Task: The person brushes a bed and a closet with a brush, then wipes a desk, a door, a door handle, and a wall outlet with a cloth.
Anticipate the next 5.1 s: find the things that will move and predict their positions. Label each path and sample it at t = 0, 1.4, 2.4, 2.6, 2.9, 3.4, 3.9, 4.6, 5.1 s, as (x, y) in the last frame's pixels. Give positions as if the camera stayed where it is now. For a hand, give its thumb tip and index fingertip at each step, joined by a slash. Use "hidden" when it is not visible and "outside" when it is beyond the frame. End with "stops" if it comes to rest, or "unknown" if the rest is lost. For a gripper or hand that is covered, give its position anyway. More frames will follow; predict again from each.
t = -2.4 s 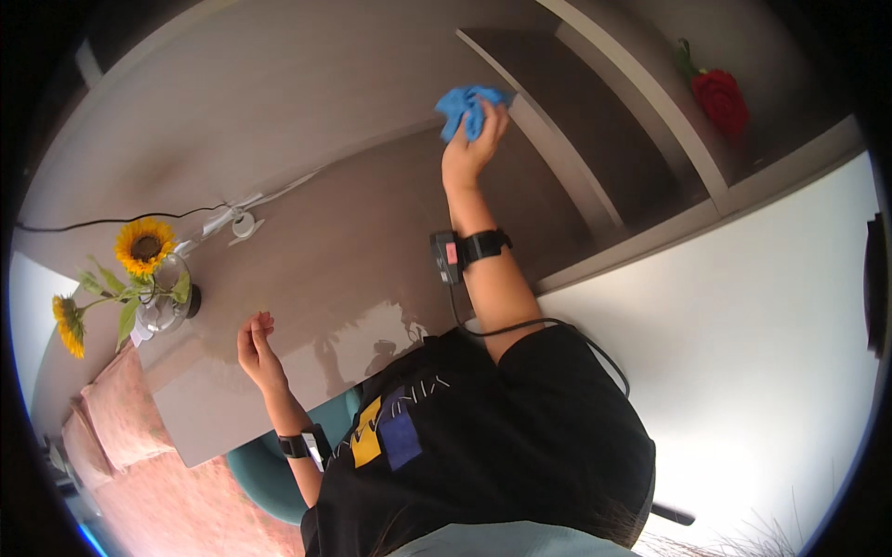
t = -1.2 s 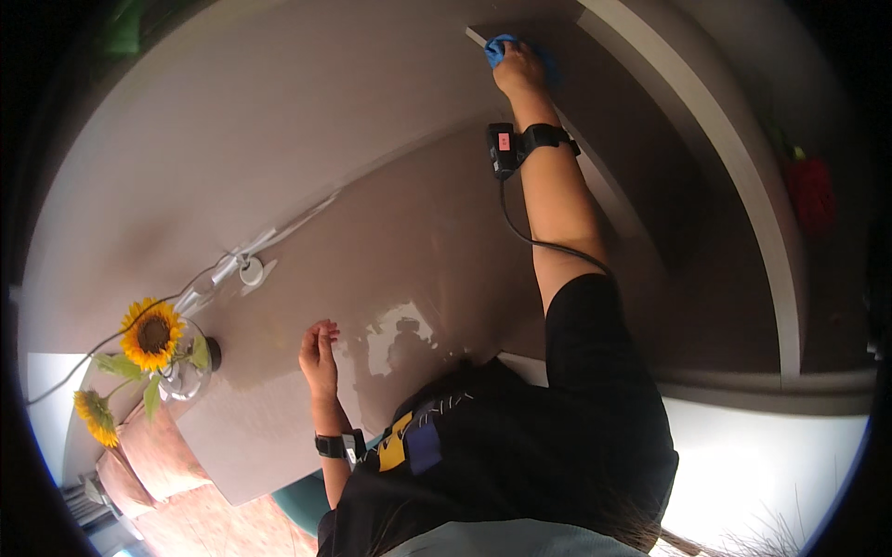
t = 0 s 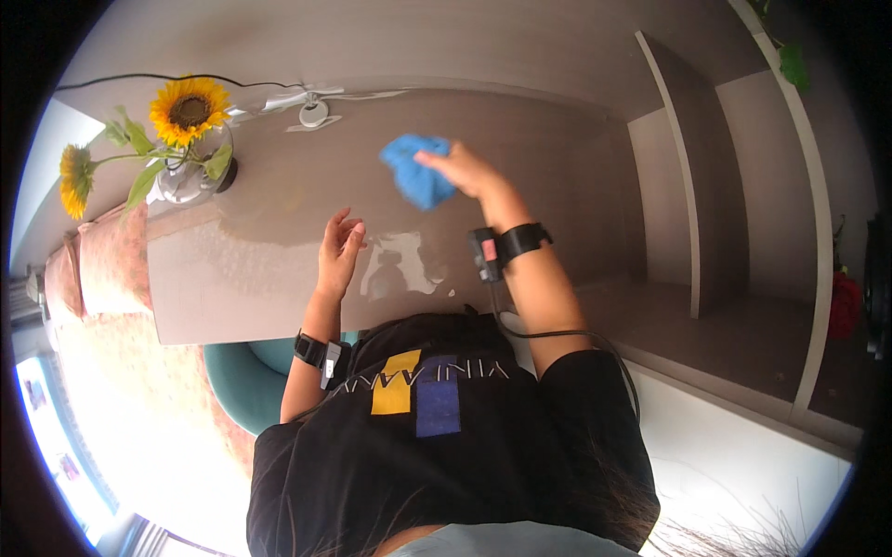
blue cleaning cloth: (417, 168) (698, 144) (690, 63) (795, 115) (816, 300) (609, 210) (573, 275) (578, 302) (545, 301)
left hand: (355, 227)/(351, 214) (683, 151)/(694, 130) (699, 81)/(686, 41) (795, 145)/(797, 108) (801, 293)/(832, 289) (616, 210)/(615, 192) (575, 299)/(589, 276) (559, 330)/(571, 295) (527, 317)/(539, 294)
right hand: (415, 157)/(413, 158) (489, 378)/(475, 369) (492, 421)/(485, 413) (497, 423)/(490, 414) (497, 421)/(491, 411) (491, 413)/(486, 405) (481, 416)/(476, 409) (489, 401)/(485, 393) unknown

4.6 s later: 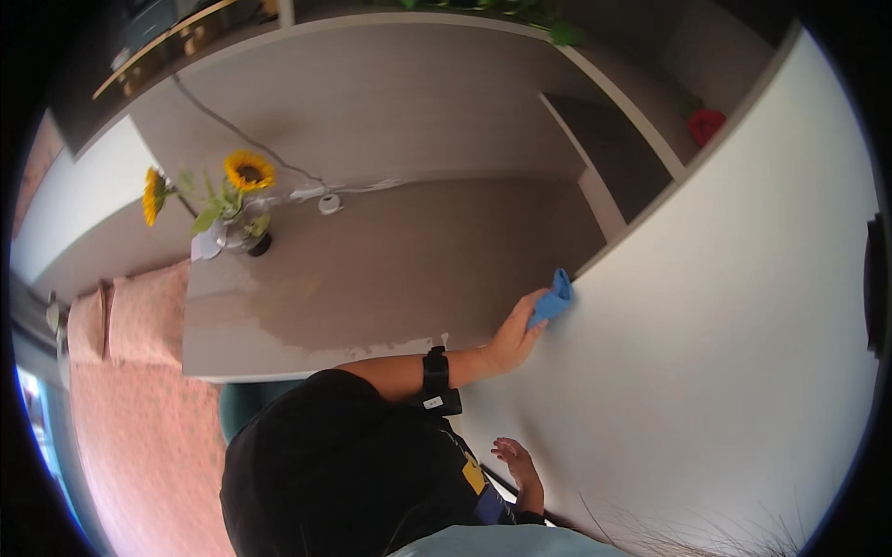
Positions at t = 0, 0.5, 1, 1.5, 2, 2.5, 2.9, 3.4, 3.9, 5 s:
blue cleaning cloth: (553, 298) (534, 322) (556, 339) (502, 373) (510, 400) (507, 414) (510, 422) (520, 422) (535, 407) (523, 427)
left hand: (543, 326)/(547, 295) (521, 341)/(527, 317) (540, 358)/(553, 337) (506, 374)/(513, 360) (509, 396)/(527, 386) (528, 368)/(539, 362) (529, 369)/(541, 361) (509, 406)/(522, 394) (527, 391)/(534, 382) (521, 414)/(525, 420)

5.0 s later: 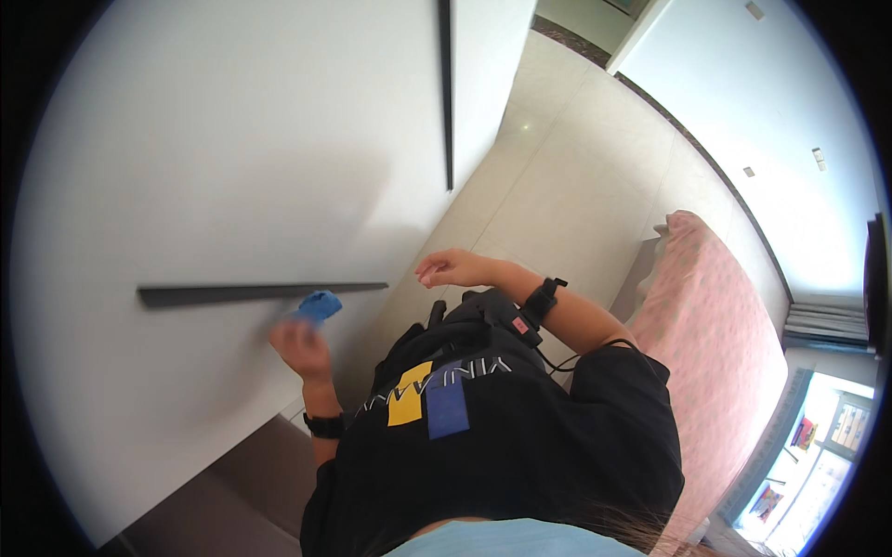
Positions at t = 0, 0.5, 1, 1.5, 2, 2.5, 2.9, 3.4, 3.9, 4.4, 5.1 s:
blue cleaning cloth: (316, 308) (420, 295) (459, 256) (490, 275) (474, 259) (533, 185) (486, 75) (360, 2) (350, 58) (365, 24) outside
white door with metal lever handle: hidden hidden (319, 38) (319, 38) (319, 38) (319, 38) (319, 38) (319, 38) outside outside outside
left hand: (305, 326)/(305, 317) (407, 300)/(409, 292) (451, 255)/(453, 243) (476, 283)/(481, 271) (458, 273)/(458, 260) (363, 139)/(367, 137) (294, 146)/(298, 143) (258, 107)/(252, 119) (258, 58)/(259, 66) (254, 39)/(243, 55) (270, 25)/(263, 43)
right hand: (426, 282)/(419, 274) (436, 297)/(434, 282) (460, 262)/(460, 254) (484, 284)/(480, 274) (474, 271)/(471, 262) (538, 183)/(532, 174) (486, 76)/(477, 74) (370, 5)/outside (364, 75)/(347, 79) (380, 32)/(370, 33) outside

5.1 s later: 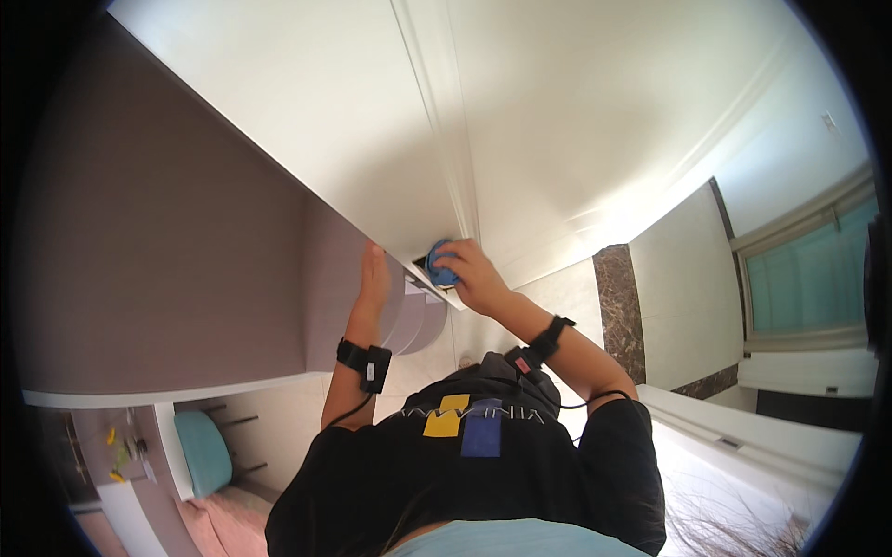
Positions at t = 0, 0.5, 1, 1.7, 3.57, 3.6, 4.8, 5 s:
blue cleaning cloth: (442, 263) (472, 253) (535, 236) (549, 208) (614, 234) (615, 234) (678, 185) (638, 222)
white door with metal lever handle: (523, 160) (563, 195) (573, 198) (595, 186) (591, 235) (593, 238) (600, 173) (602, 174)
left hand: (370, 238)/(383, 220) (383, 222)/(415, 197) (346, 274)/(353, 222) (349, 295)/(349, 236) (365, 325)/(328, 243) (369, 325)/(330, 239) (453, 272)/(353, 222) (465, 241)/(365, 198)
right hand: (458, 268)/(443, 256) (470, 288)/(447, 277) (507, 271)/(499, 252) (526, 229)/(527, 206) (598, 235)/(604, 226) (590, 239)/(601, 227) (674, 187)/(680, 183) (646, 214)/(643, 212)

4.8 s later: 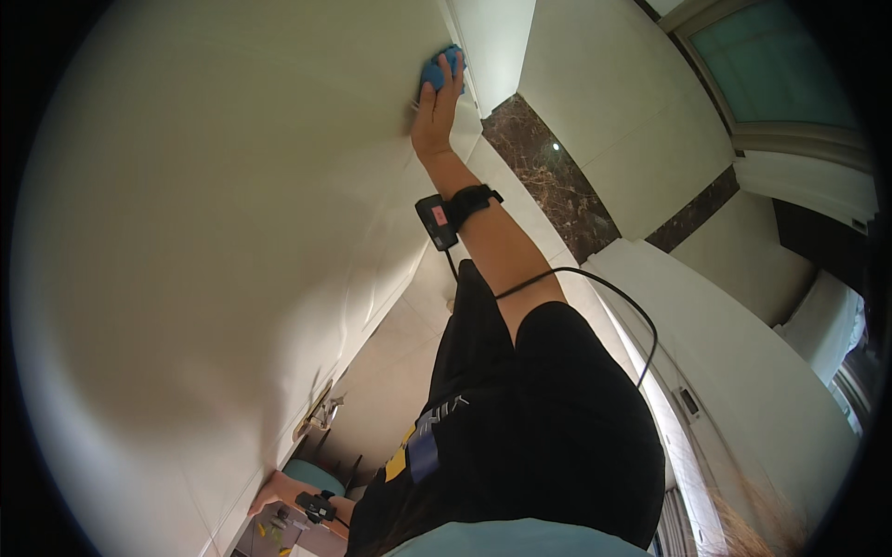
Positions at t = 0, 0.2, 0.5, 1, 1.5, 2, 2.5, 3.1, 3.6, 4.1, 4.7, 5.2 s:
blue cleaning cloth: (440, 72) (452, 128) (462, 58) (433, 94) (267, 328) (262, 438) (268, 473) (290, 418) (254, 458) (326, 375) (381, 324) (381, 341)
white door with metal lever handle: (286, 230) (297, 212) (295, 210) (292, 250) (259, 314) (255, 336) (257, 448) (275, 357) (260, 356) (292, 342) (337, 314) (340, 301)
left hand: (232, 508)/(209, 478) (224, 500)/(201, 469) (221, 499)/(200, 468) (236, 520)/(216, 481) (253, 474)/(246, 446) (277, 434)/(266, 405) (269, 468)/(256, 477) (296, 422)/(285, 411) (268, 449)/(250, 467) (326, 388)/(329, 365) (375, 328)/(378, 317) (377, 346)/(382, 329)
right hand: (432, 84)/(445, 62) (454, 112)/(455, 105) (460, 70)/(473, 57) (433, 100)/(448, 78) (286, 356)/(271, 371) (286, 438)/(275, 454) (280, 463)/(269, 459) (339, 395)/(325, 390) (342, 391)/(330, 385) (357, 385)/(344, 376) (373, 367)/(363, 357) (375, 363)/(366, 347)

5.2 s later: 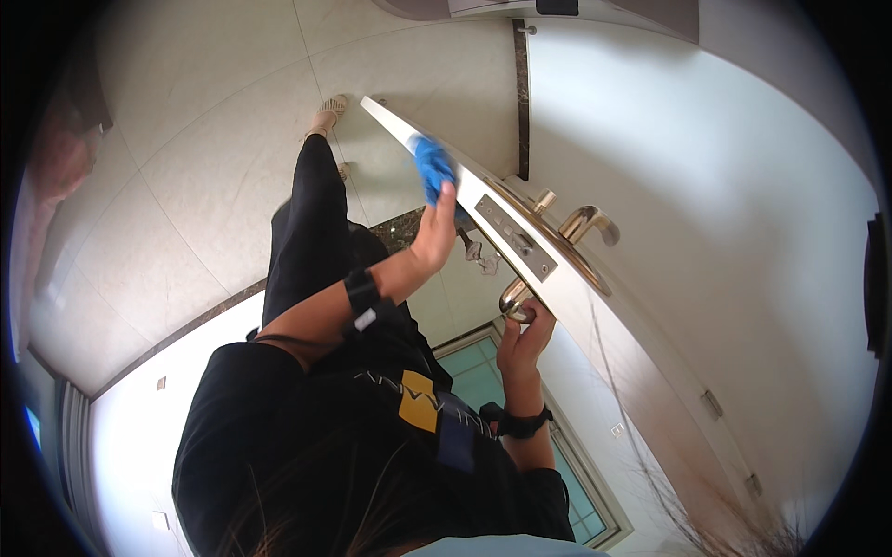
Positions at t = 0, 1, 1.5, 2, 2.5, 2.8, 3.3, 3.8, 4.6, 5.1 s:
blue cleaning cloth: (433, 167) (429, 149) (543, 272) (379, 167) (469, 205) (500, 224) (505, 260) (528, 302) (617, 417) outside
white door with metal lever handle: (578, 285) (576, 311) (591, 326) (582, 324) (580, 331) (584, 341) (586, 339) (587, 354) (647, 364) (648, 399)
left hand: (444, 184)/(444, 166) (439, 163)/(436, 146) (508, 330)/(542, 264) (391, 187)/(390, 175) (460, 250)/(467, 239) (467, 257)/(479, 239) (485, 307)/(494, 299) (504, 356)/(508, 330) (565, 441)/(595, 414) outside
right hand: (508, 314)/(525, 299) (501, 324)/(520, 309) (485, 321)/(509, 308) (492, 326)/(513, 316) (496, 331)/(516, 319) (494, 336)/(512, 326) (492, 333)/(512, 323) (490, 331)/(511, 320) (491, 326)/(514, 327) (485, 352)/(512, 350)

